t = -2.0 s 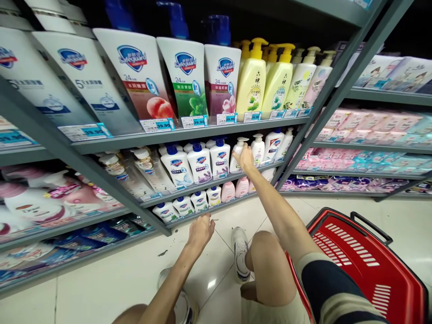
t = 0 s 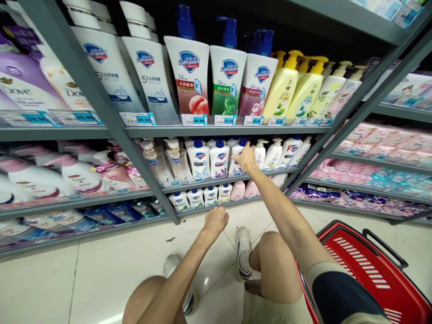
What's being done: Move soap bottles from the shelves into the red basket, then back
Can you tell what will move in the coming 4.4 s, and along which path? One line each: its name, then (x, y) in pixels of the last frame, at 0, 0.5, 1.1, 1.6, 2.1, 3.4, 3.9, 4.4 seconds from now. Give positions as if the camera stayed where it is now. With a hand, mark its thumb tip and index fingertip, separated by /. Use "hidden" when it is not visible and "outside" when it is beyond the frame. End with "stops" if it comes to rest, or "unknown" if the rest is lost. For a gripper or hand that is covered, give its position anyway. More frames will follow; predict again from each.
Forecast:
left hand: (226, 214)/(224, 212) (226, 215)/(225, 214) (223, 215)/(221, 214) (215, 215)/(213, 212) (213, 219)/(211, 217) (218, 215)/(215, 213) (216, 215)/(213, 212) (214, 215)/(211, 211)
right hand: (232, 155)/(247, 141) (209, 155)/(223, 140) (210, 156)/(225, 141) (219, 163)/(221, 157) (307, 146)/(310, 141) (308, 145)/(311, 137) (285, 147)/(296, 140) (285, 147)/(300, 138)

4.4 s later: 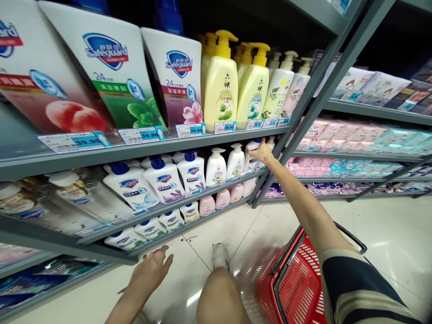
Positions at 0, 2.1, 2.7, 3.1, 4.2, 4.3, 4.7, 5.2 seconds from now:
white Safeguard bottle with lavender label: (192, 174) (192, 174) (192, 174) (192, 174) (192, 174) (192, 174) (193, 172) (206, 170)
white pump bottle with green leaf label: (216, 168) (216, 168) (216, 168) (216, 168) (225, 164) (225, 165) (220, 167) (220, 167)
white Safeguard bottle with red label: (252, 156) hidden (235, 150) (235, 150) hidden hidden hidden hidden
left hand: (167, 255)/(166, 248) (159, 261)/(159, 253) (166, 260)/(166, 252) (165, 260)/(165, 252) (165, 265)/(164, 255) (164, 265)/(164, 256) (164, 268)/(163, 257) (163, 272)/(163, 261)
right hand: (247, 151)/(262, 139) (242, 142)/(244, 140) (237, 161)/(247, 153) unknown

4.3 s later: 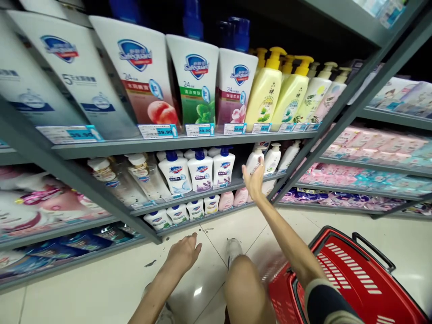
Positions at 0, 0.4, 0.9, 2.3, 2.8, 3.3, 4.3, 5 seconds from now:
white Safeguard bottle with lavender label: (201, 172) (201, 172) (201, 172) (201, 172) (201, 172) (201, 172) (215, 168) (215, 172)
white Safeguard bottle with lavender label: (223, 168) (224, 166) (235, 165) (199, 180) stops
left hand: (197, 242)/(195, 236) (198, 244)/(195, 236) (198, 247)/(195, 239) (197, 246)/(196, 241) (196, 246)/(195, 239) (196, 248)/(196, 240) (197, 248)/(195, 244) (192, 249)/(191, 244)
right hand: (241, 165)/(258, 155) (219, 169)/(237, 154) (229, 167)/(247, 153) unknown

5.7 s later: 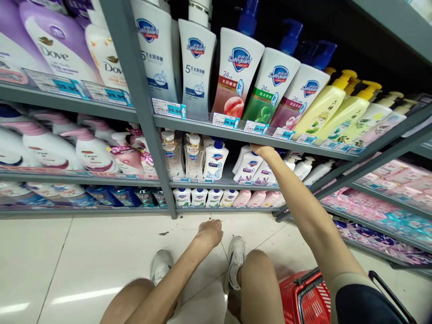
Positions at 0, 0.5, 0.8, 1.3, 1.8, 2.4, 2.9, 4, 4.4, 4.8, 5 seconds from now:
white Safeguard bottle with light blue label: (215, 162) (215, 162) (214, 161) (219, 162) (223, 164) (225, 164) stops
left hand: (221, 231)/(218, 228) (219, 233)/(216, 228) (218, 233)/(215, 227) (218, 232)/(214, 227) (218, 234)/(216, 230) (214, 236)/(212, 231) (216, 236)/(215, 231) (216, 237)/(211, 234) stops
right hand: (244, 142)/(244, 138) (222, 141)/(229, 139) (213, 146)/(220, 141) (220, 148)/(224, 139) (224, 149)/(227, 140) (226, 149)/(230, 140) (229, 149)/(231, 142) (229, 151)/(231, 139) (228, 151)/(233, 140) stops

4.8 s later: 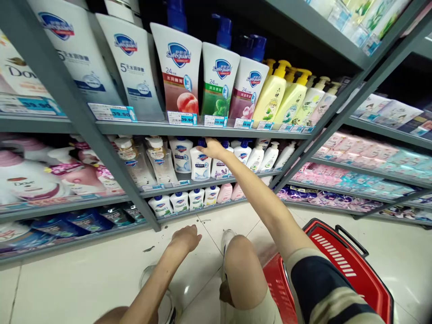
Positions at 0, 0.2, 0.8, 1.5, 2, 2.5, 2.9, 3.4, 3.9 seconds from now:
left hand: (199, 234)/(194, 234) (199, 234)/(194, 235) (199, 235)/(194, 233) (198, 235)/(194, 234) (197, 233)/(193, 233) (202, 227)/(197, 228) (200, 226)/(195, 227) (207, 227)/(202, 228) (204, 228)/(200, 230)
right hand: (197, 148)/(200, 138) (197, 148)/(200, 139) (198, 148)/(201, 138) (197, 148)/(201, 139) (268, 153)/(270, 153) (266, 156)/(278, 148) (274, 151)/(280, 144) (254, 157)/(265, 150) unknown

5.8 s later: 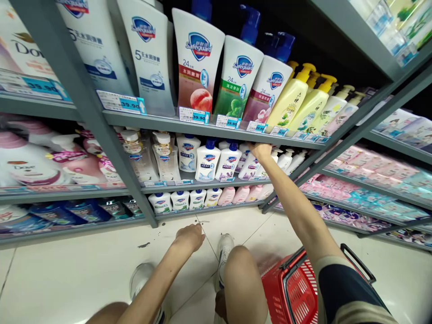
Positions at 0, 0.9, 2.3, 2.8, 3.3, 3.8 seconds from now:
right hand: (248, 141)/(252, 140) (249, 139)/(252, 133) (238, 148)/(242, 148) (220, 137)/(225, 137) (222, 143)/(226, 134) (223, 141)/(226, 137)

